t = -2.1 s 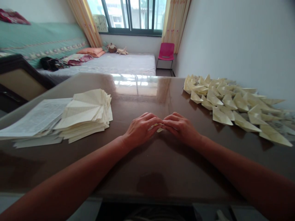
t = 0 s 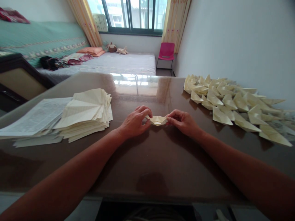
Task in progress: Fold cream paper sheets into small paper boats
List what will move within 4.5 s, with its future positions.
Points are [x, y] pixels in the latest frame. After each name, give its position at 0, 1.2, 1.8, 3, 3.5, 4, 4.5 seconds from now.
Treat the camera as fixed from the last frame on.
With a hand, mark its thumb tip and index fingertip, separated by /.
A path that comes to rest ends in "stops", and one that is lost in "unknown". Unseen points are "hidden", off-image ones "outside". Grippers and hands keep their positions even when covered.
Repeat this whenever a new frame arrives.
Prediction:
small cream paper boat: [158, 120] [160, 127] [161, 130] [162, 130] [159, 128] [161, 130] [162, 135]
left hand: [148, 121]/[152, 119] [157, 130]/[150, 131] [161, 132]/[154, 132] [160, 133]/[159, 134] [152, 134]/[152, 132] [156, 131]/[157, 135] [158, 134]/[161, 136]
right hand: [166, 120]/[167, 120] [165, 128]/[169, 129] [163, 135]/[164, 133] [164, 136]/[165, 134] [168, 129]/[170, 127] [166, 133]/[165, 130] [163, 133]/[161, 133]

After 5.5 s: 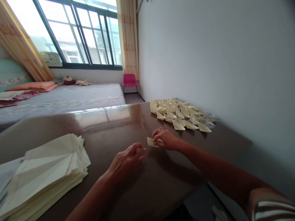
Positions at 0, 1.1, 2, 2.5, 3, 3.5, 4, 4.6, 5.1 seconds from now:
small cream paper boat: [153, 142] [205, 118] hidden hidden hidden hidden hidden hidden hidden
cream paper sheet: [44, 165] [44, 165] [44, 165] [44, 165] [50, 166] [127, 143] [131, 143] stops
left hand: [142, 157]/[145, 151] [139, 156]/[142, 155] [136, 164]/[137, 163] [50, 189]/[58, 168] [45, 172]/[47, 177] [134, 153]/[137, 146] [125, 156]/[128, 151] [121, 146]/[115, 133] [122, 147]/[126, 143]
right hand: [155, 144]/[154, 144] [205, 118]/[205, 117] [146, 145]/[147, 146] [139, 146]/[140, 148] [140, 146]/[140, 149] [141, 150]/[130, 143] [140, 143]/[141, 146] [138, 135]/[143, 138] [139, 135]/[141, 137]

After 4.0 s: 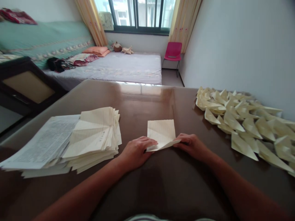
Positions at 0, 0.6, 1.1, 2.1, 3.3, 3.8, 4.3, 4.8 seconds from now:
creased cream paper sheet: hidden hidden hidden [163, 132] [95, 137] [92, 132] stops
left hand: [154, 152]/[158, 146] [152, 136]/[149, 120] [153, 137]/[157, 133] [151, 134]/[148, 121] [87, 147]/[101, 136] [158, 140]/[157, 144] [156, 136]/[160, 131] [154, 137]/[158, 134]
right hand: [175, 145]/[173, 147] [174, 131]/[178, 137] [174, 130]/[175, 133] [176, 131]/[181, 135] [178, 138]/[178, 138] [179, 134]/[181, 141] [176, 132]/[173, 127] [176, 133]/[172, 130]

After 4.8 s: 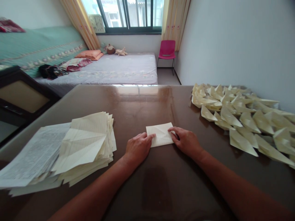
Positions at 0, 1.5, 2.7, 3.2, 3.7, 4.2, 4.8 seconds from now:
cream paper sheet: [160, 134] [161, 132] [165, 140] [162, 135] stops
left hand: [150, 140]/[155, 136] [160, 151]/[163, 144] [155, 146]/[160, 142] [153, 144]/[153, 140] [155, 145]/[158, 141] [156, 146]/[157, 143] [157, 150]/[161, 143]
right hand: [173, 134]/[169, 131] [169, 147]/[168, 141] [173, 148]/[167, 146] [169, 137]/[168, 137] [168, 135]/[166, 125] [166, 135]/[165, 131] [167, 134]/[164, 132]

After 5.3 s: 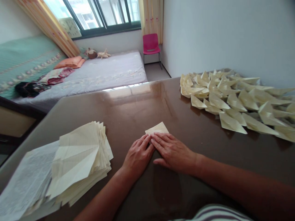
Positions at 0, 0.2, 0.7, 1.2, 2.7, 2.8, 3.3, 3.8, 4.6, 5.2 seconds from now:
cream paper sheet: [157, 130] [156, 132] [156, 133] [157, 133] [151, 129] [151, 130] [157, 135] [151, 134] stops
left hand: [153, 150]/[156, 143] [153, 149]/[156, 141] [152, 150]/[155, 143] [152, 149]/[154, 144] [145, 144]/[147, 134] [144, 142]/[145, 132] [149, 145]/[154, 139] [150, 145]/[155, 140] [147, 150]/[152, 146] [147, 149]/[152, 145]
right hand: [154, 162]/[151, 139] [156, 170]/[154, 138] [159, 164]/[156, 135] [156, 172]/[154, 142] [163, 133]/[165, 114] [164, 131]/[164, 115] [164, 131]/[162, 123] [161, 148]/[155, 136] [159, 139]/[163, 140] [159, 137]/[163, 139]

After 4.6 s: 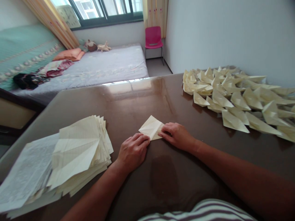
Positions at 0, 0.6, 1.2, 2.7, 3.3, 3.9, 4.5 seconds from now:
cream paper sheet: [152, 128] [151, 128] [151, 128] [156, 128] [155, 130] [155, 137] [156, 133]
left hand: [147, 145]/[152, 142] [148, 144]/[152, 141] [152, 146]/[154, 140] [150, 143]/[155, 136] [149, 145]/[151, 130] [157, 153]/[160, 150] [155, 140]/[152, 142]
right hand: [160, 134]/[163, 136] [159, 133]/[164, 135] [160, 132]/[163, 132] [169, 146]/[160, 137] [168, 132]/[161, 128] [163, 140]/[160, 139] [165, 145]/[163, 142]

